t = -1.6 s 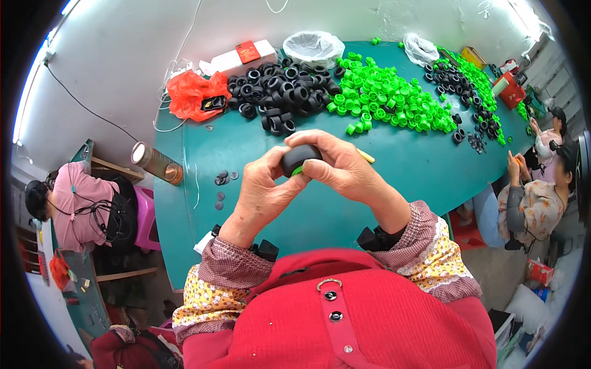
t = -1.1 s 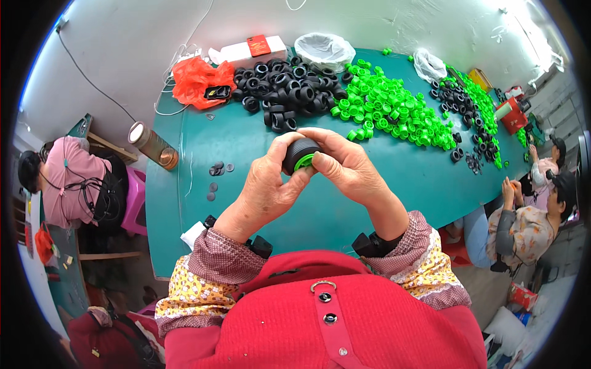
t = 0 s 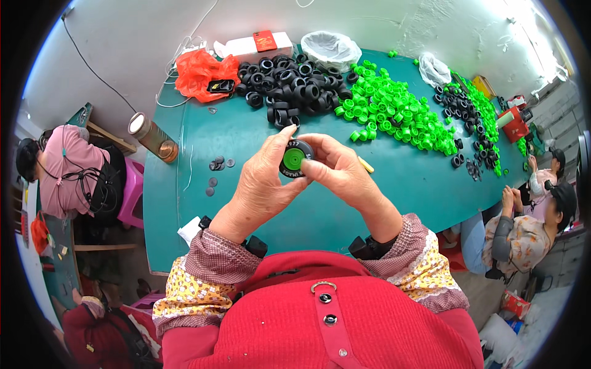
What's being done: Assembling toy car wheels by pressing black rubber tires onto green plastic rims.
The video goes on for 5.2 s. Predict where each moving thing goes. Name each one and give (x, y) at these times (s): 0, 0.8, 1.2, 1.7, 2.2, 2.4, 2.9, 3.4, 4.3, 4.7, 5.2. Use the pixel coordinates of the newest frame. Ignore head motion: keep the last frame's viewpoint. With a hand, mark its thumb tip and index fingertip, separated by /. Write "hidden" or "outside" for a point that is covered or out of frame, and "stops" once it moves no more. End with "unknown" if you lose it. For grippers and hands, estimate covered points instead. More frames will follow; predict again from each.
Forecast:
black toy wheel with green rim: (295, 159) (290, 148) (291, 149) (297, 151) (278, 145) (282, 146) (291, 150) (294, 155) (293, 149) (290, 150) (297, 156)
left hand: (308, 177)/(292, 126) (313, 160)/(311, 140) (316, 160)/(312, 139) (315, 164)/(314, 144) (282, 146)/(286, 141) (293, 154)/(295, 139) (308, 167)/(313, 156) (310, 177)/(318, 156) (303, 160)/(303, 159) (309, 158)/(309, 155) (317, 169)/(312, 176)
right hand: (302, 166)/(297, 140) (305, 131)/(283, 139) (301, 128)/(286, 142) (305, 130)/(289, 143) (302, 129)/(288, 136) (296, 132)/(283, 134) (306, 130)/(283, 143) (314, 145)/(289, 148) (313, 127)/(289, 139) (311, 134)/(284, 146) (317, 131)/(294, 149)

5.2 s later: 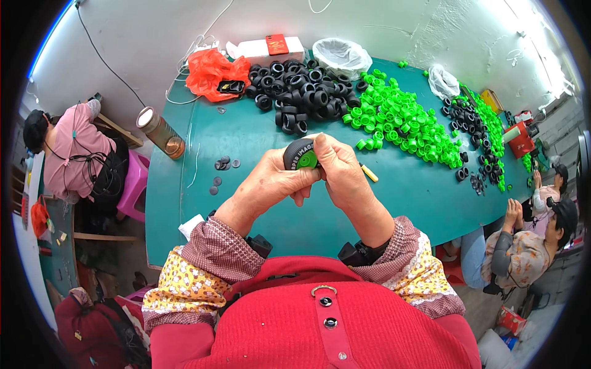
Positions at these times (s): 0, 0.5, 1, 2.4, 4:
black toy wheel with green rim: (302, 156) (290, 144) (296, 149) (306, 153) (313, 156)
left hand: (321, 170)/(316, 177) (291, 144)/(297, 143) (310, 163)/(313, 164) (316, 167)/(322, 150) (301, 144)/(312, 166)

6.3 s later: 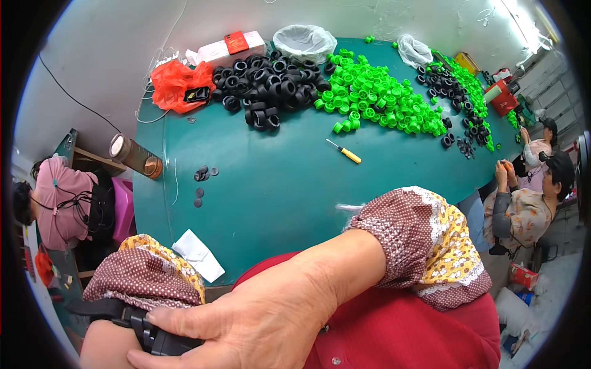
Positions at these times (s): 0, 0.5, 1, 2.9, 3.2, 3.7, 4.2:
black toy wheel with green rim: hidden hidden (243, 191) (279, 141) (277, 161) (273, 145) (281, 143)
right hand: outside outside/(203, 362) (249, 193)/(243, 172) (290, 137)/(274, 141) (287, 148)/(277, 151) (288, 131)/(272, 136) (298, 128)/(283, 138)

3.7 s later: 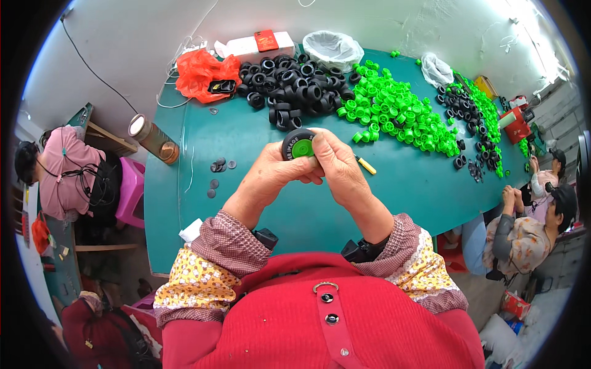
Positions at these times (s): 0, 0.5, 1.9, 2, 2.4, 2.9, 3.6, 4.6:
black toy wheel with green rim: (300, 146) (308, 145) (251, 178) (257, 172) (245, 153) (206, 174) (227, 190) (261, 186)
yellow-handled screwdriver: (364, 163) (364, 163) (364, 163) (359, 158) (359, 157) (272, 177) (241, 225) (277, 191)
left hand: (314, 157)/(320, 155) (321, 157)/(326, 154) (250, 169)/(257, 167) (258, 163)/(264, 162) (254, 150)/(251, 143) (222, 176)/(219, 148) (239, 195)/(238, 168) (261, 189)/(262, 167)
right hand: (317, 135)/(300, 138) (326, 133)/(309, 141) (362, 163)/(367, 155) (360, 165)/(365, 158) (355, 165)/(358, 163) (282, 182)/(260, 153) (261, 212)/(247, 181) (297, 198)/(289, 191)

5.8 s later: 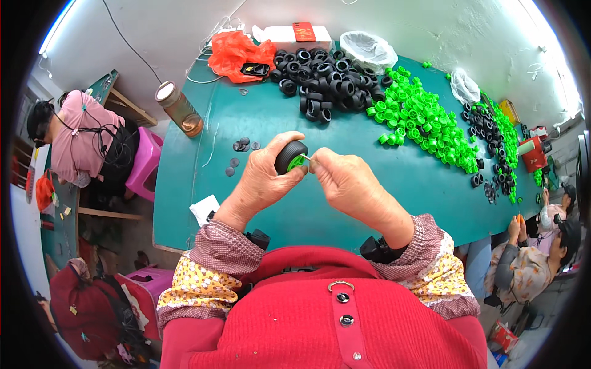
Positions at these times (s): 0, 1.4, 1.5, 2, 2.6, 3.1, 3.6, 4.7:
black toy wheel with green rim: (292, 158) (306, 152) (303, 154) (309, 152) (306, 169) (308, 154) (311, 153) (272, 146)
yellow-handled screwdriver: (309, 160) (320, 153) (313, 159) (324, 154) (322, 157) (320, 159) (319, 159) (333, 169)
left hand: (304, 170)/(302, 149) (317, 159)/(315, 135) (311, 165)/(313, 145) (317, 154)/(315, 131) (312, 178)/(312, 166) (318, 163)/(318, 148) (322, 165)/(322, 144) (283, 153)/(280, 142)
right hand: (315, 169)/(319, 170) (323, 164)/(329, 165) (320, 168)/(325, 169) (327, 163)/(332, 163) (323, 180)/(327, 180) (326, 168)/(329, 170) (326, 170)/(330, 171) (344, 176)/(346, 176)

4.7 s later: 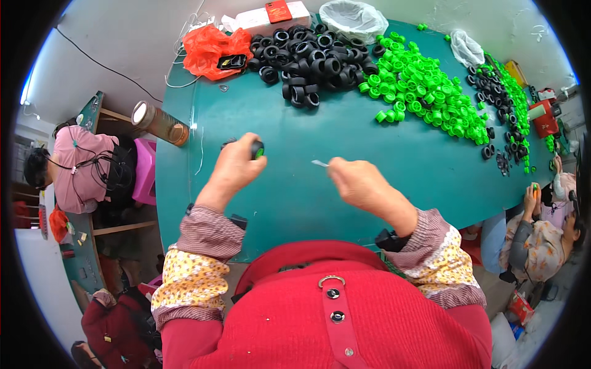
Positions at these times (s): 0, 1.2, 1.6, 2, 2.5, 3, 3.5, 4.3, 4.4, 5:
black toy wheel with green rim: (257, 149) (312, 151) (306, 165) (307, 170) (307, 166) (303, 168) (301, 168) (314, 179) (319, 161) (312, 169)
yellow-handled screwdriver: (326, 165) (388, 172) stops
left hand: (269, 156)/(266, 143) (309, 158)/(313, 135) (299, 169)/(304, 148) (304, 164)/(313, 151) (293, 150)/(311, 155) (296, 170)/(304, 161) (295, 164)/(303, 148) (311, 194)/(324, 194) (311, 174)/(327, 177) (316, 182)/(328, 169)
right hand: (338, 172)/(341, 171) (324, 156)/(315, 147) (310, 171)/(312, 144) (309, 180)/(312, 144) (309, 174)/(308, 144) (316, 167)/(308, 152) (296, 200)/(306, 140) (301, 205)/(293, 164) (298, 186)/(305, 153) (298, 191)/(304, 154)

